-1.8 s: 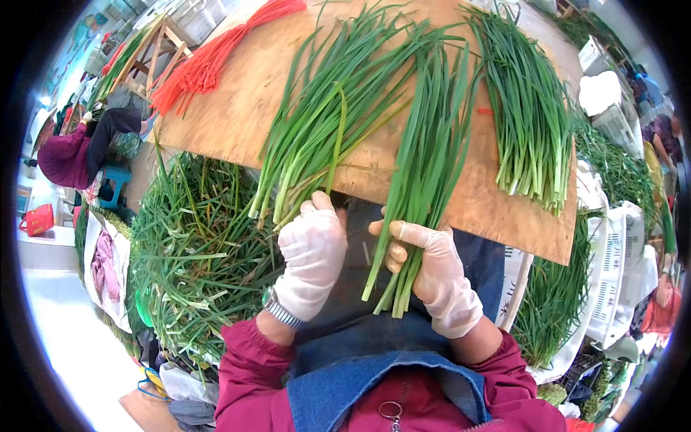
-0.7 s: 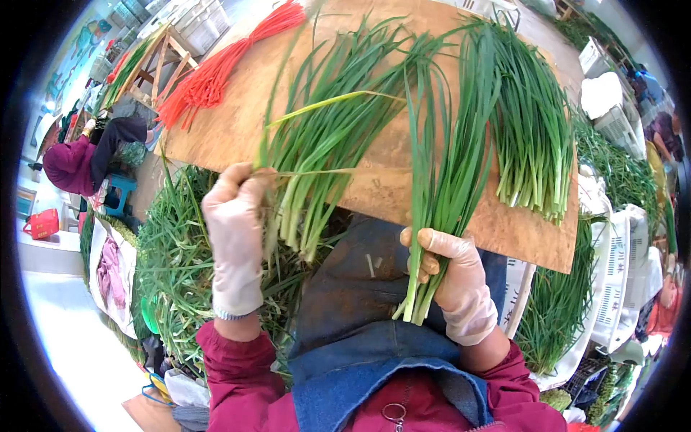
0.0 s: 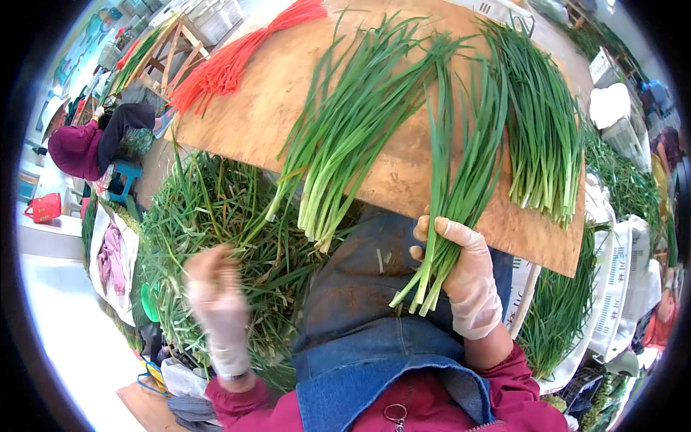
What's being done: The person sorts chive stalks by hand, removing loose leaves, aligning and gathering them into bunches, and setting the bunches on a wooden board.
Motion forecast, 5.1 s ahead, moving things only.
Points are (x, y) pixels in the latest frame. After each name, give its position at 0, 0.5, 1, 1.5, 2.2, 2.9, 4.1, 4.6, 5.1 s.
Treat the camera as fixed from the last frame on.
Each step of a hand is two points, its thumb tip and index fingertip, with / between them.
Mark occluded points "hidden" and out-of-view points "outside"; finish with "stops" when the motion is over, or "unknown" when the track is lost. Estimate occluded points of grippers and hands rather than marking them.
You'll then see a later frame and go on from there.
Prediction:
bunch of trimmed green chives: (464, 178) (451, 176) (450, 176) (437, 174) (440, 177) (425, 183) (421, 183) (424, 173) (424, 178)
loose green chive stalks: (348, 135) (348, 135) (348, 135) (348, 135) (340, 134) (327, 131) (327, 131) (319, 130) (328, 147)
left hand: (233, 260)/(229, 246) (209, 260)/(208, 255) (245, 258)/(235, 243) (362, 269)/(360, 257) (333, 236)/(325, 219) (371, 267)/(376, 260) (382, 272)/(379, 260) (305, 210)/(284, 198) (318, 238)/(318, 232)
right hand: (441, 222)/(429, 215) (433, 210)/(415, 206) (422, 211)/(407, 211) (404, 209)/(391, 201) (408, 210)/(399, 208) (398, 217)/(376, 217) (394, 221)/(391, 221) (406, 222)/(396, 209) (402, 217)/(390, 207)

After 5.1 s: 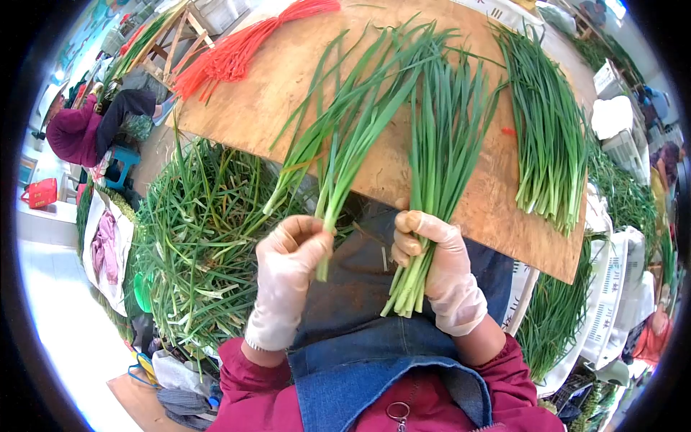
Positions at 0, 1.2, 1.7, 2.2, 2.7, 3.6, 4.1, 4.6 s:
bunch of trimmed green chives: (439, 178) (444, 179) (432, 181) (433, 184) (436, 185) (415, 171) (418, 176) (440, 176)
left hand: (328, 235)/(328, 228) (186, 279)/(192, 272) (410, 264)/(403, 249) (396, 244)/(390, 246) (194, 210)/(198, 211) (366, 250)/(367, 249) (370, 239)/(373, 238) (325, 284)/(329, 276)
right hand: (416, 216)/(403, 205) (413, 220)/(413, 221) (398, 227)/(399, 223) (414, 219)/(407, 212) (420, 221)/(404, 220) (389, 218)/(388, 219) (395, 220)/(389, 224) (413, 213)/(400, 215)

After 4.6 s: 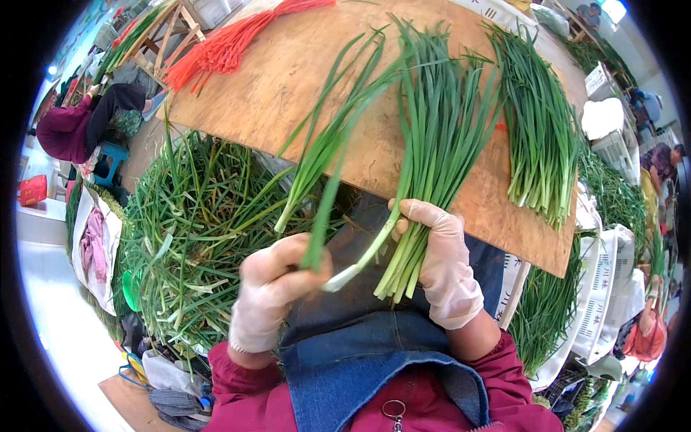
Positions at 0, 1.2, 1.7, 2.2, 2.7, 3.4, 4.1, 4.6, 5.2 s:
bunch of trimmed green chives: (434, 167) (431, 164) (422, 167) (425, 169) (423, 173) (434, 168) (437, 170) (437, 174) (449, 168)
loose green chive stalks: (327, 140) (391, 169) hidden hidden hidden hidden hidden hidden hidden
left hand: (320, 274)/(324, 266) (352, 249)/(350, 233) (382, 245)/(374, 240) (377, 265)/(370, 255) (383, 233)/(380, 231) (244, 258)/(248, 265) (377, 259)/(370, 252) (368, 242)/(377, 254) (237, 232)/(233, 219)
right hand: (407, 204)/(394, 206) (401, 215)/(397, 211) (395, 210)/(392, 205) (397, 208)/(392, 207) (403, 213)/(392, 208) (407, 208)/(399, 201) (409, 211)/(393, 209) (413, 217)/(394, 206) (435, 217)/(417, 194)

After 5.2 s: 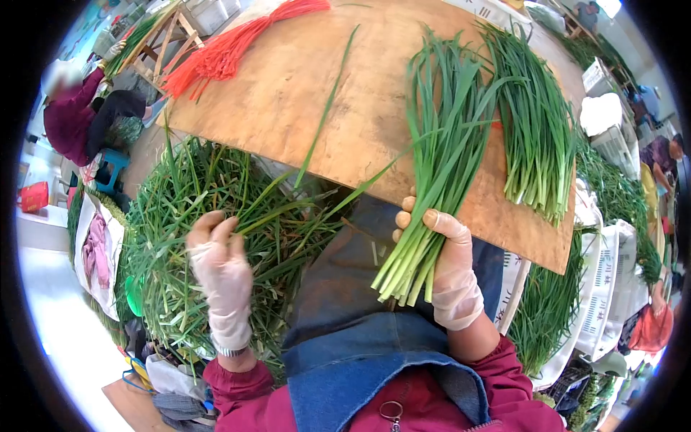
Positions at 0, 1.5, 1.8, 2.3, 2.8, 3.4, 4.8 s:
bunch of trimmed green chives: (443, 167) (382, 179) (386, 178) (482, 18) (484, 22) (541, 114) (528, 119)
left hand: (237, 235)/(233, 222) (383, 221)/(383, 209) (387, 226)/(388, 208) (508, 126)/(485, 59) (508, 96)/(500, 74) (572, 118)/(545, 113) (526, 124)/(519, 116)
right hand: (430, 216)/(412, 194) (358, 269)/(357, 251) (421, 213)/(408, 212) (542, 48)/(511, 15) (521, 62)/(509, 48) (581, 102)/(569, 117) (554, 120)/(551, 121)

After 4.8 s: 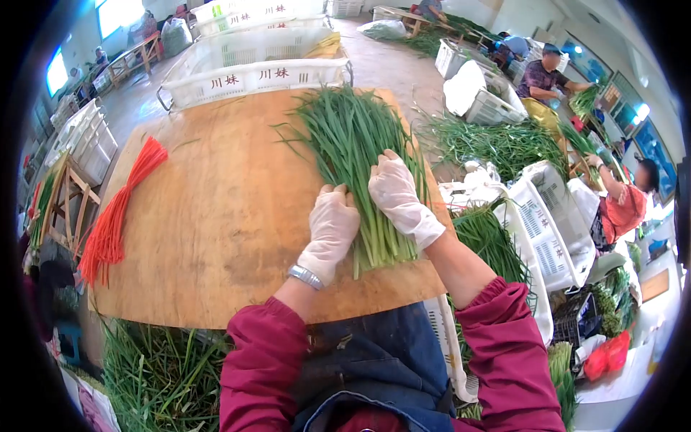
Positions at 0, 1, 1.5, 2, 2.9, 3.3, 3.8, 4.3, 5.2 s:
few thin chive leaves: hidden hidden (517, 268) (480, 216) (467, 263) (444, 307) (447, 309) hidden hidden
small handful of chive stalks: hidden hidden hidden hidden hidden hidden (448, 279) (458, 265) (497, 287)
left hand: (347, 194)/(341, 187) (373, 305)/(380, 292) (452, 312)/(456, 306) (455, 296)/(460, 287) (471, 303)/(467, 282) (470, 293)/(468, 290) (447, 320)/(446, 315) (167, 346)/(164, 344) (399, 324)/(412, 304)
right hand: (376, 168)/(375, 169) (546, 326)/(544, 323) (512, 262)/(516, 260) (490, 214)/(497, 211) (480, 260)/(481, 251) (477, 298)/(479, 277) (447, 282)/(450, 257) (457, 266)/(458, 260) (495, 286)/(499, 270)

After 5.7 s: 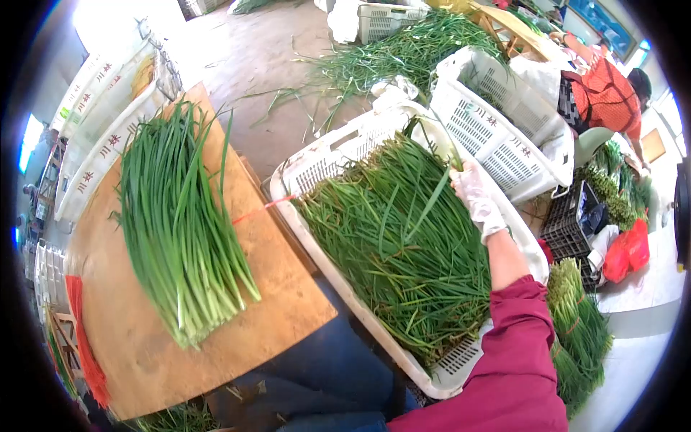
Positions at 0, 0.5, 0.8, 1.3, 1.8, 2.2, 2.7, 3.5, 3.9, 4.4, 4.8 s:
small handful of chive stalks: (401, 188) (401, 139) hidden hidden hidden hidden hidden hidden hidden hidden hidden
bunch of untrimmed chives: (437, 194) (437, 194) (411, 182) (424, 195) (417, 201) (420, 199) (421, 200) (427, 182) (461, 233) (446, 270) (443, 287)

